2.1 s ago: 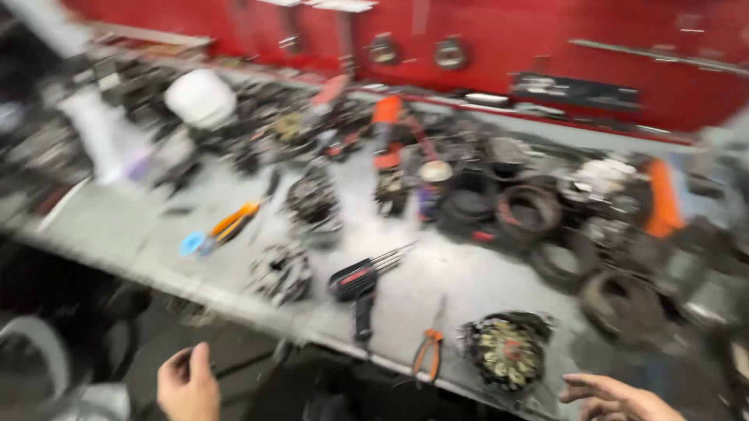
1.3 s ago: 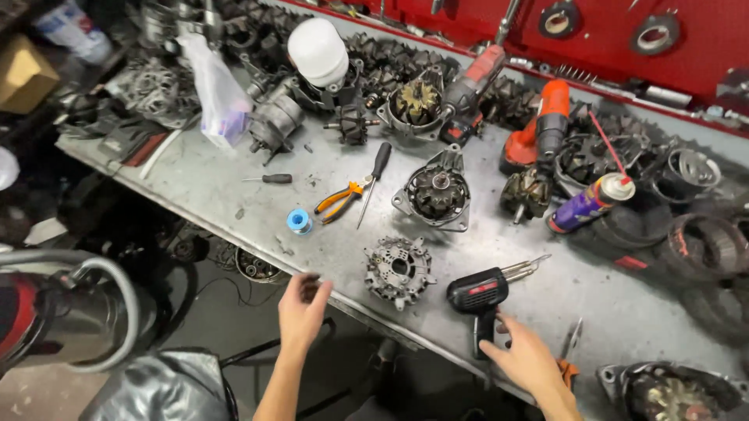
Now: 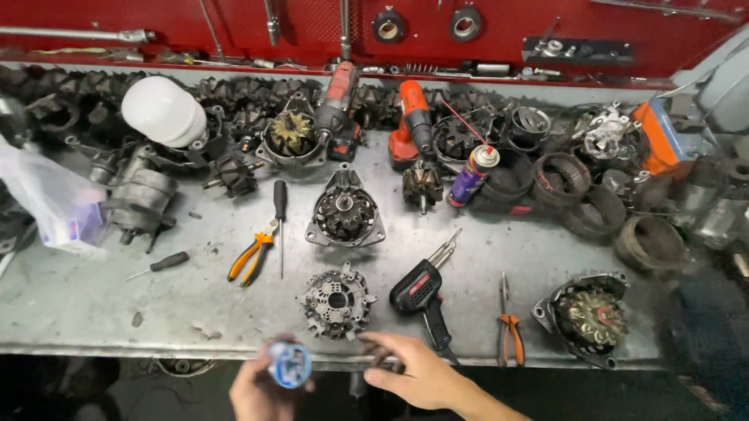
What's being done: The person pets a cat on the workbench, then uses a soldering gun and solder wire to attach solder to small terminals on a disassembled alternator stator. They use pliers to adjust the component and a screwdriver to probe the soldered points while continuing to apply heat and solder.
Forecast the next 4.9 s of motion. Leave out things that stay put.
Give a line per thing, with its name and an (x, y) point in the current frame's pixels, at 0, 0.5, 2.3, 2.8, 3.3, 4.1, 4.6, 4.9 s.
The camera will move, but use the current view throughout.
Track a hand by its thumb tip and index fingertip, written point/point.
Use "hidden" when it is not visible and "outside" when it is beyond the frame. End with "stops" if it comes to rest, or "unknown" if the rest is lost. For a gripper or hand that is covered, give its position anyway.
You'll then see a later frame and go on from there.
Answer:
blue spool of solder wire: (289, 364) (359, 414) hidden hidden outside outside outside (414, 415)
left hand: (263, 357)/(283, 336) (341, 379)/(354, 373) unknown
right hand: (372, 379)/(361, 340) (354, 395)/(342, 369) outside unknown

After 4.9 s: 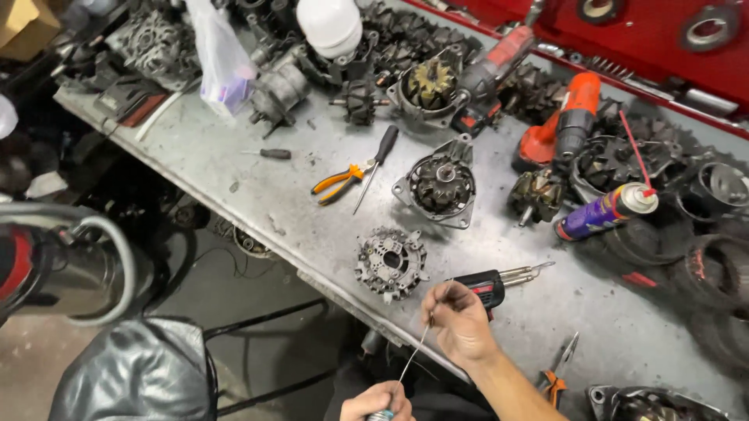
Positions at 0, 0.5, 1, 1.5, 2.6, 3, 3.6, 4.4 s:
blue spool of solder wire: (379, 416) (378, 415) (377, 414) (337, 313) (275, 266) (259, 278) (252, 319) (250, 291)
round silver alternator stator housing: (391, 262) (391, 262) (391, 262) (391, 262) (386, 262) (379, 244) stops
left hand: (385, 398)/(392, 406) (397, 405)/(398, 394) (376, 400)/(388, 356) (339, 288)/(349, 273) (287, 248)/(295, 213) (276, 260)/(295, 237) (277, 310)/(311, 305) (275, 274)/(302, 259)
right hand: (434, 310)/(439, 300) (439, 282)/(451, 254) (450, 277)/(462, 277) (518, 328)/(531, 317) (348, 288)/(421, 281) (354, 279)/(411, 262) (377, 315)/(394, 298) (440, 348)/(487, 319)

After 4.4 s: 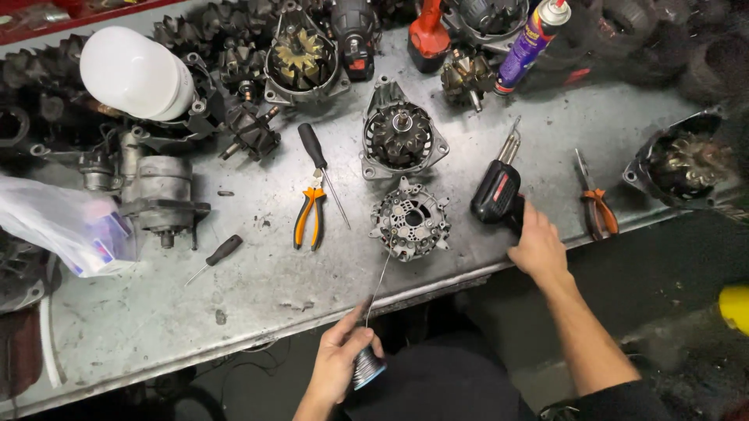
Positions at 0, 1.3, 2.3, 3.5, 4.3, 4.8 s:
blue spool of solder wire: (366, 368) (363, 340) (340, 368) hidden (356, 349) (367, 351)
black soldering gun: (497, 194) (654, 316) (547, 336) hidden (574, 339) (588, 340)
left hand: (369, 333)/(372, 299) (367, 309)/(371, 278) (337, 334)/(343, 306) (468, 337)/(474, 311) (357, 310)/(362, 306) (364, 310)/(374, 324)
right hand: (518, 253)/(528, 200) (580, 330)/(607, 264) (533, 377)/(511, 319) outside (559, 382)/(543, 314) (573, 377)/(553, 312)

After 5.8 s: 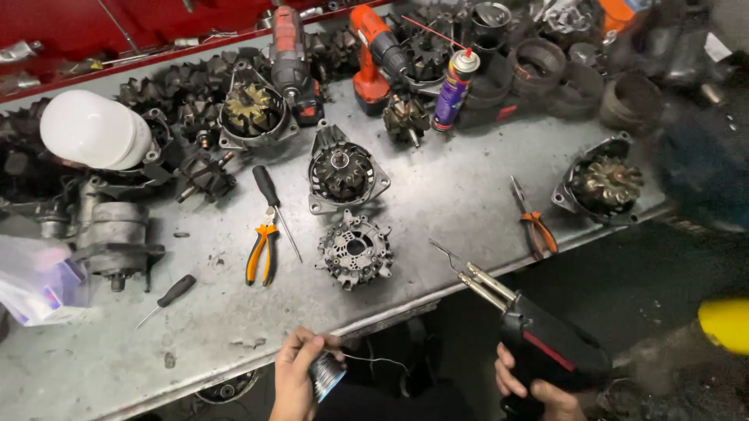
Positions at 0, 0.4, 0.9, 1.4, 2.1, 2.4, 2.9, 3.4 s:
blue spool of solder wire: (325, 375) outside outside (319, 381) (319, 392) (317, 388) (324, 362) (333, 364)
black soldering gun: (550, 346) outside outside (493, 406) (509, 397) (499, 388) (486, 379) (497, 390)
left hand: (316, 340)/(315, 347) (267, 414)/(285, 389) outside/(281, 389) (317, 352)/(322, 323) (312, 362)/(319, 333) (313, 358)/(320, 330) (326, 332)/(336, 313) (332, 329)/(343, 313)
right hand: (534, 386)/(514, 318) outside/(451, 411) outside outside/(465, 381) outside/(481, 376) outside/(474, 367) (475, 413)/(466, 356) outside/(476, 366)

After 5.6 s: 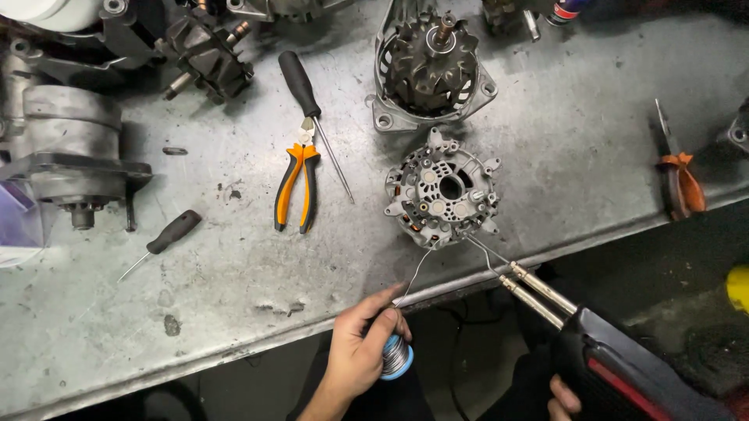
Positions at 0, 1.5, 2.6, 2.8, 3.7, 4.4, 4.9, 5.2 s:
blue spool of solder wire: (393, 357) (367, 342) (286, 312) stops
black soldering gun: hidden (656, 396) (636, 416) outside (392, 331) (406, 316) (423, 363) (423, 363)
orange-handled needle-nose pliers: (676, 164) (676, 164) (676, 164) (676, 164) (676, 164) (676, 195) (589, 339) (579, 345)
small black-handled screwdriver: (167, 237) (167, 237) (167, 237) (167, 237) (167, 237) (167, 237) (167, 237) (185, 233)
left hand: (393, 315)/(406, 290) (363, 316)/(369, 288) (376, 333)/(350, 305) outside (387, 382)/(357, 341) (382, 363)/(356, 324) (308, 298)/(270, 266) (184, 251)/(164, 244)

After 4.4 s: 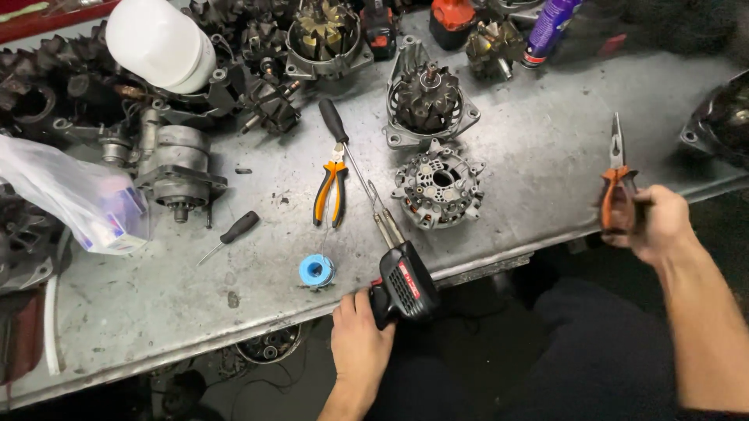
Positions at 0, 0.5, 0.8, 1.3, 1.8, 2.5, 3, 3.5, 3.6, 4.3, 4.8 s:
orange-handled needle-nose pliers: (618, 179) (548, 285) (544, 295) (543, 297) (545, 299) (525, 306) (524, 278) (477, 194) (477, 194) (493, 185) (493, 186)
small black-handled screwdriver: (235, 232) (235, 232) (241, 223) (383, 265) (391, 258) (392, 231) (394, 225) (407, 225) (410, 225) (429, 226) (434, 231)
left hand: (388, 327)/(365, 291) (326, 246)/(301, 225) (240, 234)/(227, 230) (379, 288)/(386, 251) (396, 267)/(401, 247) (398, 239)/(405, 224) (399, 229)/(404, 223) (419, 225)/(412, 215) (420, 223)/(413, 212) (429, 238)/(426, 222) (432, 238)/(425, 219)
right hand: (640, 195)/(610, 200) (549, 297)/(526, 296) (545, 308)/(523, 306) (544, 311)/(524, 306) (547, 315)/(527, 309) (529, 325)/(512, 319) (518, 305)/(511, 277) (469, 216)/(481, 184) (469, 215)/(478, 184) (485, 205)/(492, 176) (485, 205)/(494, 177)

